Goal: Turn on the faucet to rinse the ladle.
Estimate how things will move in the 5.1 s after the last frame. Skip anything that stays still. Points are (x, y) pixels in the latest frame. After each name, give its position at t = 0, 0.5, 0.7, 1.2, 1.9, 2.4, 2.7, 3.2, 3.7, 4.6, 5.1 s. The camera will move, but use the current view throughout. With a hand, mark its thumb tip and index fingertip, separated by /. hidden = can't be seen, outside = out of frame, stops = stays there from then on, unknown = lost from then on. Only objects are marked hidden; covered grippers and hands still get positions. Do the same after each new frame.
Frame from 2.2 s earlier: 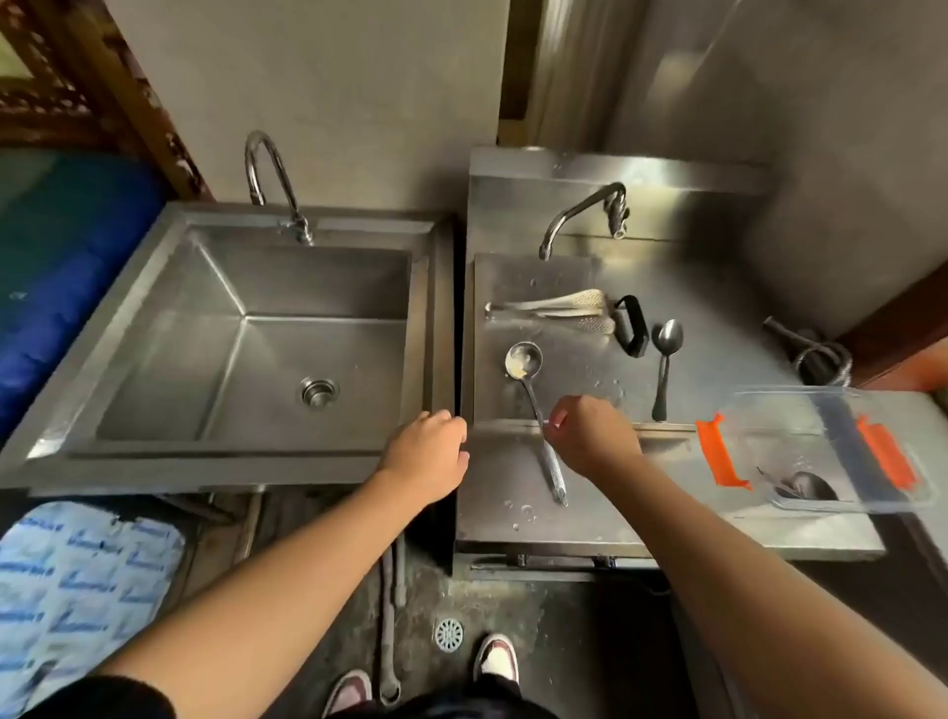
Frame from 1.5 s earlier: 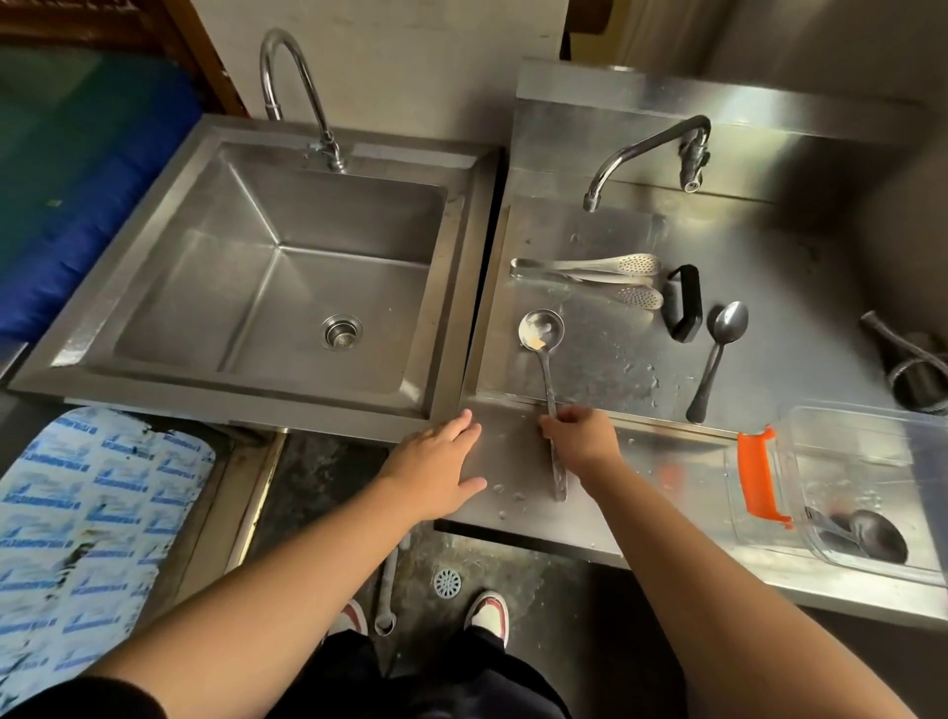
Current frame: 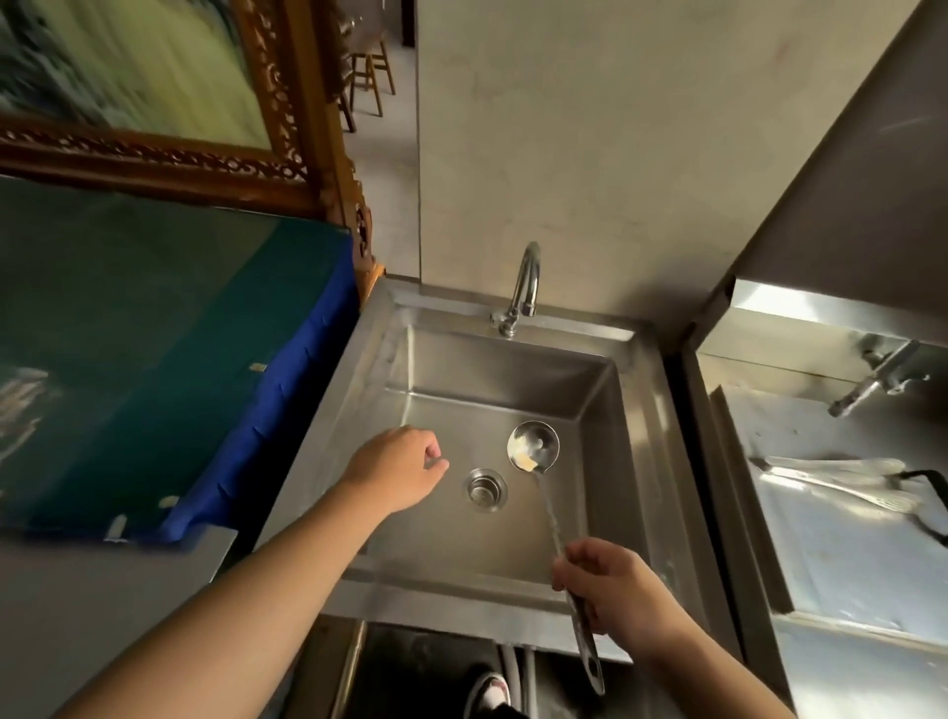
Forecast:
long-handled steel ladle: (554, 531) (569, 433) (570, 421) (539, 409) (526, 398) stops
left hand: (446, 459)/(437, 459) (489, 352)/(481, 356) (496, 335)/(488, 330) (495, 337)/(497, 313) (496, 329)/(498, 313) (494, 324)/(498, 313) (495, 322)/(499, 316) (499, 321)/(500, 314) (514, 347)/(509, 330) (524, 346)/(524, 341) (517, 372)/(521, 345)
right hand: (550, 566)/(555, 588) (565, 454)/(568, 466) (563, 437)/(565, 448) (532, 422)/(530, 430) (519, 407)/(518, 418) (519, 404)/(517, 413) (520, 403)/(517, 411) (519, 400)/(517, 408) (527, 396)/(522, 408) stops

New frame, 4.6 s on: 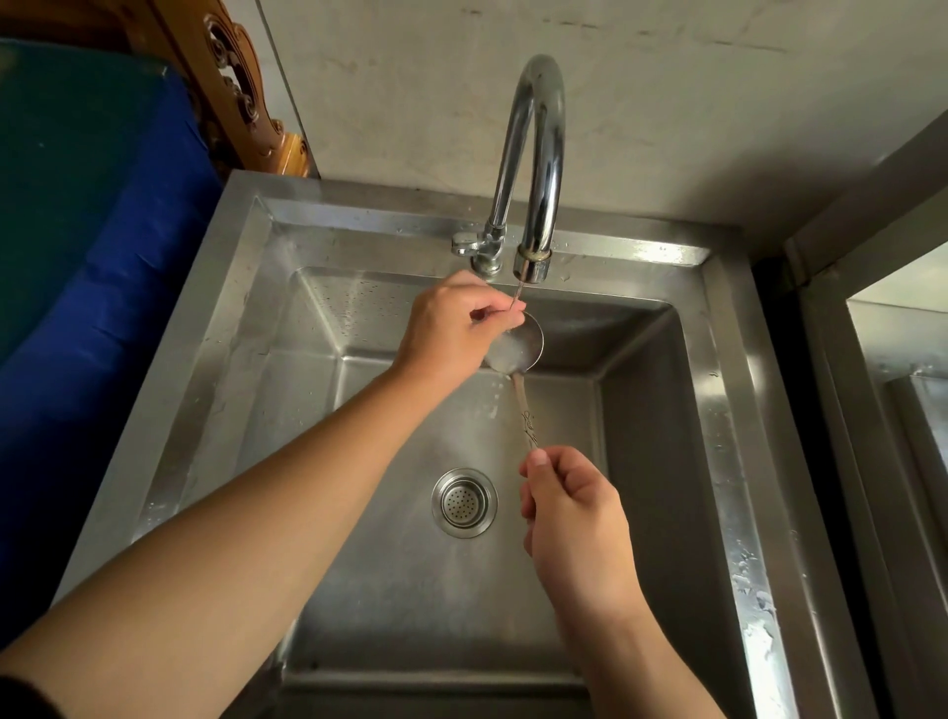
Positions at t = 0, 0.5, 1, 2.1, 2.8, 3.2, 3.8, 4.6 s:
left hand: (517, 318)/(517, 306) (504, 371)/(512, 312) (491, 322)/(506, 293) (507, 349)/(498, 297) (502, 346)/(502, 306) (512, 345)/(479, 321) (504, 348)/(499, 292) (471, 330)/(489, 288)
right hand: (537, 455)/(520, 485) (530, 460)/(512, 494) (535, 449)/(515, 479) (524, 453)/(507, 483) (539, 459)/(529, 493) (517, 457)/(504, 490) (531, 444)/(505, 470) (519, 447)/(494, 476)

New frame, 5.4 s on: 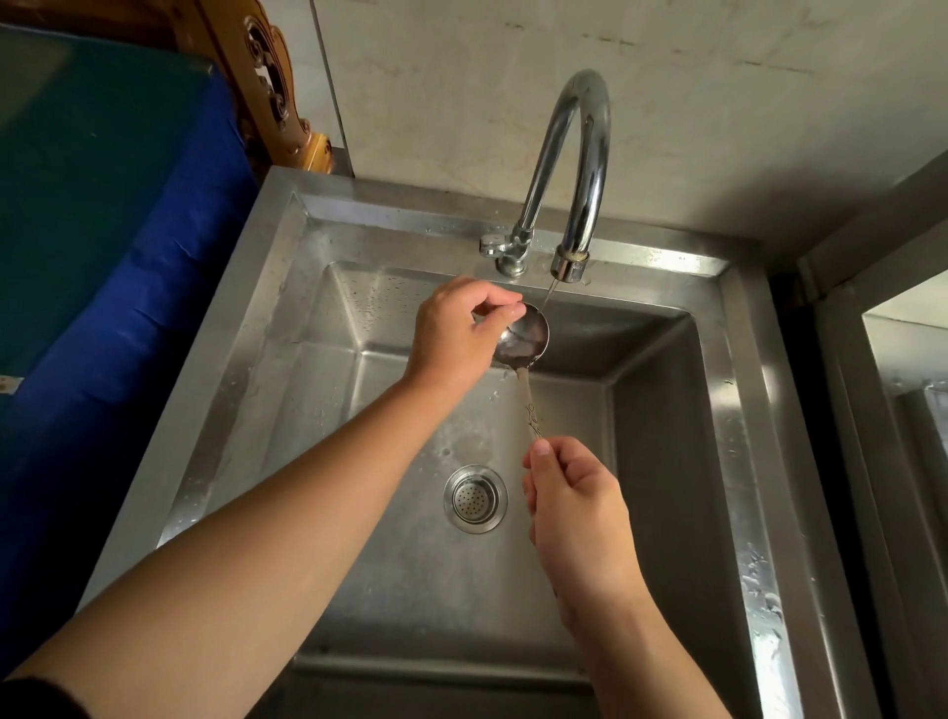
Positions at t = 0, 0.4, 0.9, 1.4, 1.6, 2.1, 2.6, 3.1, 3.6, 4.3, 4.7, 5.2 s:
long-handled steel ladle: (533, 428) (551, 429) (560, 422) (560, 425) (561, 423) (571, 408) (565, 401) (565, 406) (558, 409) (545, 418) (568, 401) (539, 394)
left hand: (516, 308)/(514, 304) (532, 352)/(528, 296) (504, 314)/(509, 299) (495, 295)/(537, 307) (529, 322)/(549, 317) (554, 342)/(549, 308) (570, 328)/(541, 312) (535, 283)/(549, 307) (564, 342)/(564, 320) (516, 297)/(539, 325) (547, 311)/(563, 307) (564, 304)/(534, 284)
right hand: (541, 443)/(520, 468) (555, 445)/(540, 473) (560, 433)/(550, 458) (552, 446)/(553, 450) (561, 445)/(560, 449) (574, 426)/(568, 436) (573, 421)/(568, 433) (565, 432)/(566, 457) (548, 438)/(543, 460) (539, 444)/(538, 471) (558, 428)/(548, 451) (534, 415)/(529, 445)

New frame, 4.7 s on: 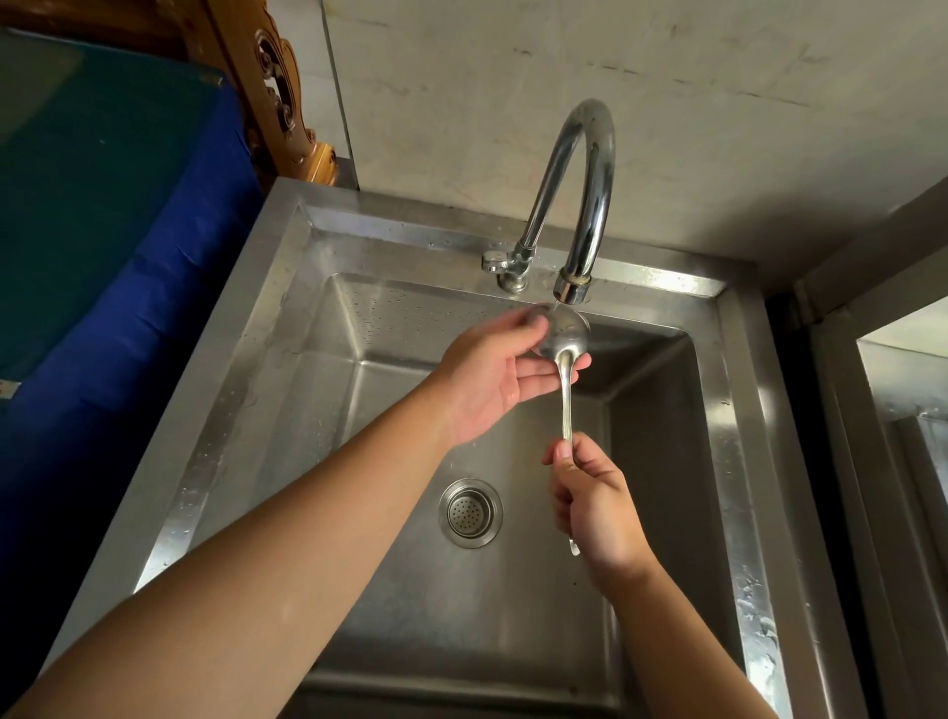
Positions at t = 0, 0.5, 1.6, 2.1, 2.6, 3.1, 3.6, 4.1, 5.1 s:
long-handled steel ladle: (567, 420) (538, 412) (562, 444) (562, 454) (548, 457) (549, 459) (553, 462) (549, 455) (579, 474)
left hand: (549, 330)/(564, 326) (565, 324)/(536, 303) (570, 343)/(556, 326) (524, 342)/(543, 333) (557, 334)/(544, 342) (549, 377)/(543, 333) (518, 332)/(520, 359) (527, 356)/(511, 335) (499, 346)/(497, 254)
right hand: (556, 446)/(546, 469) (533, 432)/(528, 463) (562, 464)/(551, 501) (561, 476)/(546, 494) (545, 474)/(529, 501) (545, 481)/(530, 498) (552, 485)/(533, 503) (546, 470)/(516, 464) (573, 483)/(544, 466)

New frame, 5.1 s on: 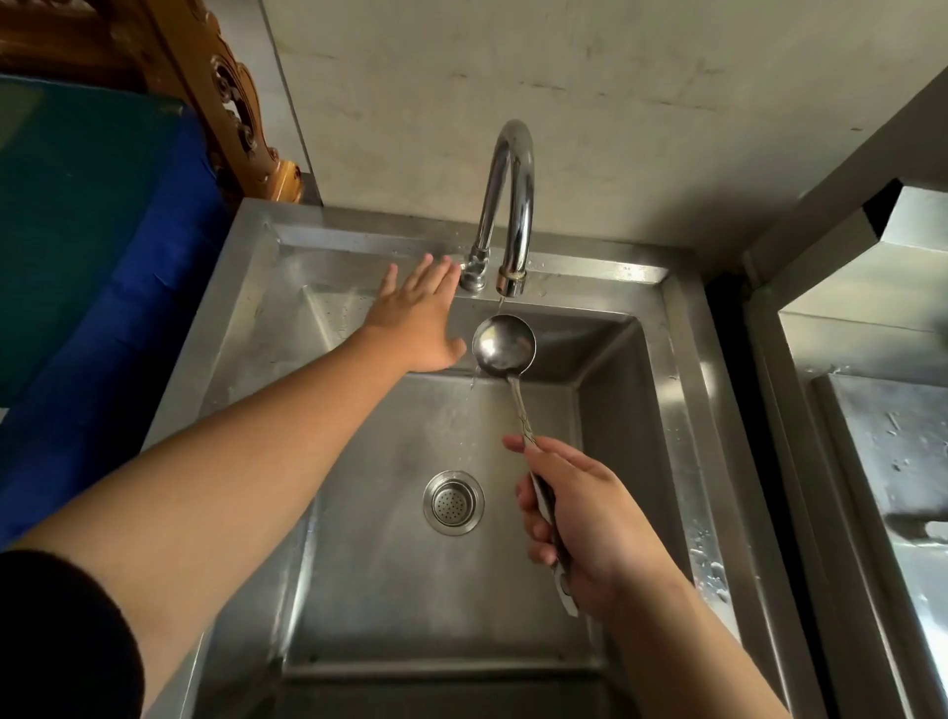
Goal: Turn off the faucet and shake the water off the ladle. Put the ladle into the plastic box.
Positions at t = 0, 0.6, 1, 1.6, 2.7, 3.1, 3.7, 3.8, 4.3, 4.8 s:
long-handled steel ladle: (530, 443) (514, 459) (451, 486) (322, 521) hidden hidden hidden hidden hidden hidden
left hand: (461, 341)/(453, 257) (464, 377)/(449, 346) (447, 555)/(456, 561) (145, 653)/outside unknown
right hand: (526, 452)/(501, 439) (511, 463)/(480, 468) (443, 492)/(413, 483) (608, 379)/(604, 305) unknown

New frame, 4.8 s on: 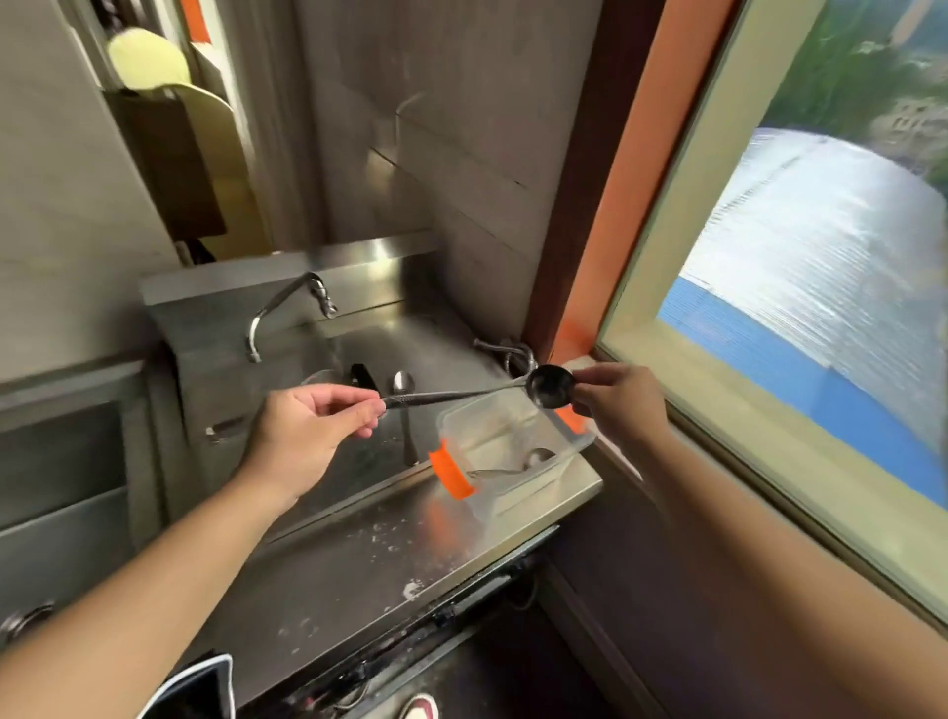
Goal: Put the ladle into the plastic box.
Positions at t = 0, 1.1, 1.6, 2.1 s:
long-handled steel ladle: (467, 394) (489, 430) (488, 443) (492, 440)
left hand: (377, 409)/(378, 404) (428, 440)/(421, 441) (436, 438)/(428, 442) (444, 427)/(435, 434)
right hand: (574, 400)/(562, 386) (540, 406)/(531, 403) (531, 425)/(527, 426) (524, 432)/(527, 431)

